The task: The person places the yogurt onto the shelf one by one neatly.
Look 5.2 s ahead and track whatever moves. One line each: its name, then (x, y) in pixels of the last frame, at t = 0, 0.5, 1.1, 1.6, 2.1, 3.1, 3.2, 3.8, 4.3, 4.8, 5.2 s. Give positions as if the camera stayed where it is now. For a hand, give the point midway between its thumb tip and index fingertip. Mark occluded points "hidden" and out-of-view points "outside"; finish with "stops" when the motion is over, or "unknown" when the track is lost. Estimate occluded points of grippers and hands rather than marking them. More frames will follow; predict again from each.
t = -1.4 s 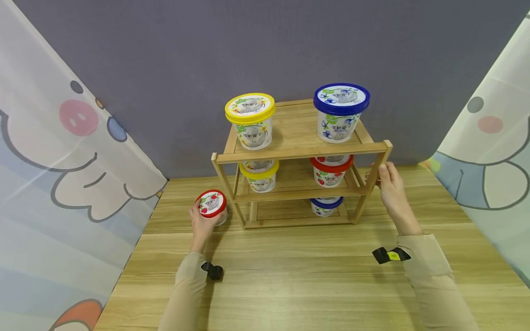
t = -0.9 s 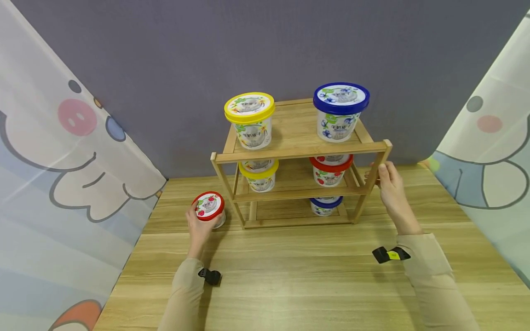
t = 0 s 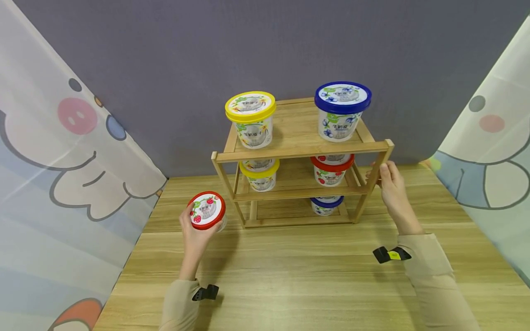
red-lidded strawberry yogurt cup: (208, 212) (213, 216) (236, 222) (253, 225) (263, 222) (270, 213) (271, 212) (271, 208) stops
left hand: (203, 215) (209, 219) (235, 226) (253, 229) (263, 225) (269, 212) (270, 211) (270, 202) stops

